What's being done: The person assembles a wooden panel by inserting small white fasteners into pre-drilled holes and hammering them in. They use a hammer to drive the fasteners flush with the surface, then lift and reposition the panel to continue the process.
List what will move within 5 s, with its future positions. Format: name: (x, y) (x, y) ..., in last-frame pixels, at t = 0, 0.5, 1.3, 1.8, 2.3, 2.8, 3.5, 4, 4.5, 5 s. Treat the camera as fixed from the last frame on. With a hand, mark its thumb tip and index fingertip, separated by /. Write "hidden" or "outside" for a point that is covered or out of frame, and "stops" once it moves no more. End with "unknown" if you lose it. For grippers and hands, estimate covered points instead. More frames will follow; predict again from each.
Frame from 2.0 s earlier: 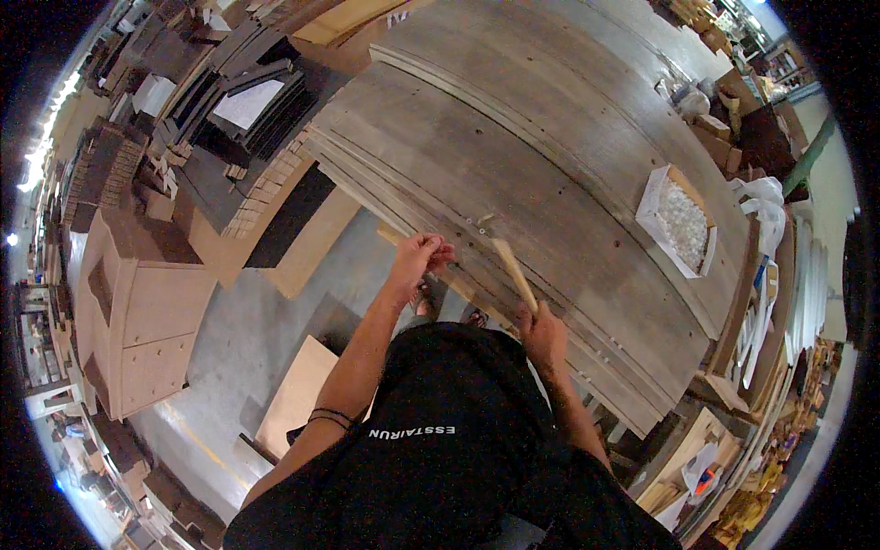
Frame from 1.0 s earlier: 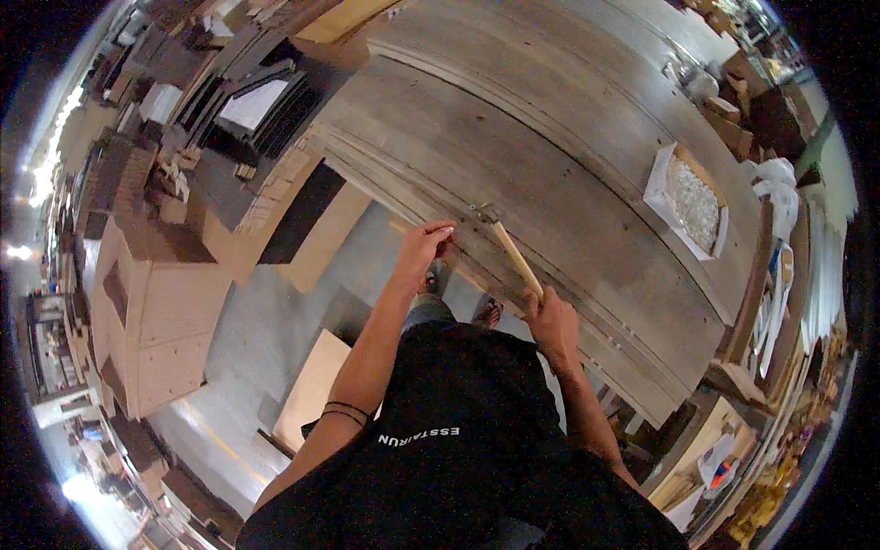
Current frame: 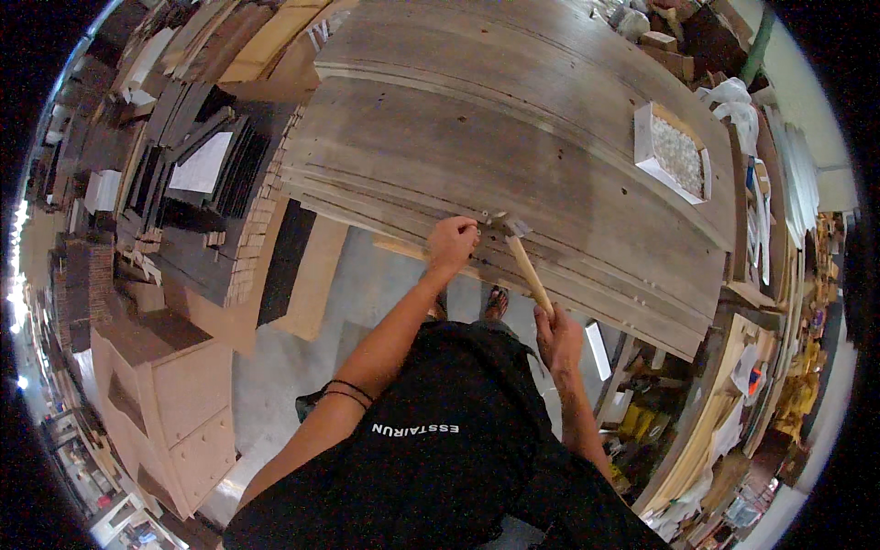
claw hammer with wooden handle: (525, 264) (512, 263) (516, 282) (627, 293) (649, 311) (653, 311) (605, 274) (548, 272) (545, 288) (534, 280)
left hand: (473, 228)/(474, 226) (442, 229)/(446, 225) (473, 198)/(481, 204) (770, 432)/(760, 418) (655, 150)/(652, 138) (661, 122)/(654, 124) (505, 236)/(511, 242) (480, 240)/(485, 241) (491, 235)/(494, 237) (494, 235)/(497, 232)
right hand: (542, 310)/(550, 320) (529, 313)/(537, 315) (542, 325)/(552, 330) (611, 335)/(611, 340) (640, 348)/(634, 361) (640, 348)/(636, 358) (608, 321)/(609, 327) (558, 318)/(563, 326) (545, 335)/(550, 348) (541, 326)/(548, 338)

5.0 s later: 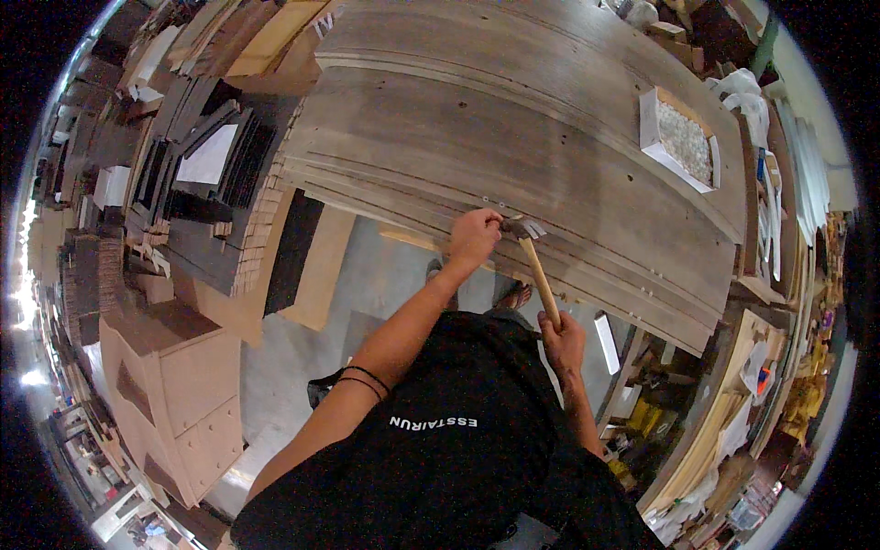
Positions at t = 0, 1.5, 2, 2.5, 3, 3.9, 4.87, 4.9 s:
claw hammer with wooden handle: (538, 268) (534, 257) (523, 265) (521, 276) (522, 275) (509, 266) stops
left hand: (497, 222)/(500, 219) (455, 244)/(458, 246) (453, 246)/(458, 241) (470, 234)/(475, 237) (470, 235)/(472, 233) (448, 232)/(453, 228) (437, 240)/(442, 240) (439, 239)/(443, 239)
right hand: (544, 315)/(552, 328) (537, 307)/(547, 313) (535, 310)/(546, 319) (535, 323)/(546, 336) (536, 322)/(547, 337) (529, 315)/(540, 323) stops

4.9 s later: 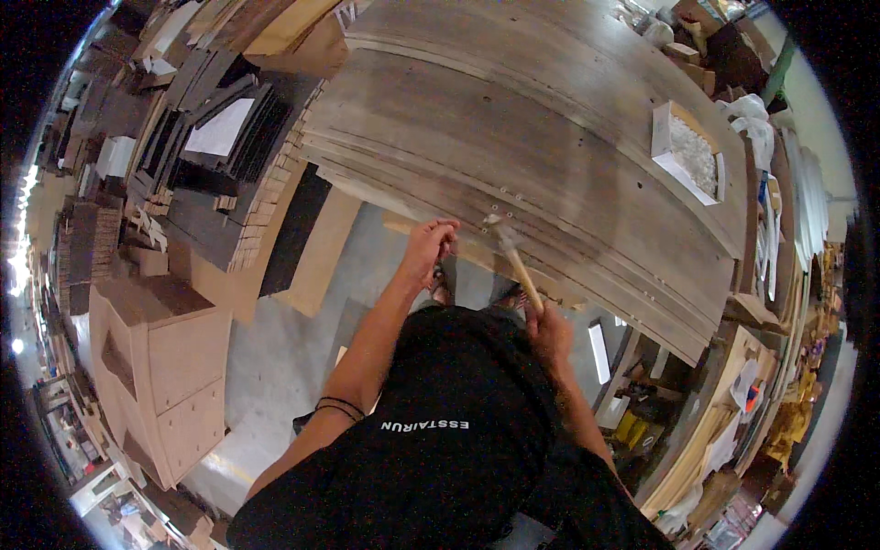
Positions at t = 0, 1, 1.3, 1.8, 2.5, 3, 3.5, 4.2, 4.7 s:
claw hammer with wooden handle: (518, 265) (533, 278) (529, 277) (527, 273) (528, 274) (548, 257) (538, 256) (524, 274) (541, 282)
left hand: (452, 225)/(457, 227) (494, 234)/(498, 230) (471, 225)/(475, 223) (465, 219)/(470, 218) (486, 219)/(489, 207) (494, 236)/(506, 215) (481, 262)/(493, 235) (465, 279)/(469, 269) (463, 246)/(470, 248)
right hand: (531, 310)/(542, 315) (542, 322)/(550, 333) (539, 322)/(547, 329) (539, 318)/(547, 327) (538, 319)/(548, 330) (552, 303)/(557, 312) (543, 299)/(553, 311) (539, 318)/(550, 327) (555, 326)/(564, 334)

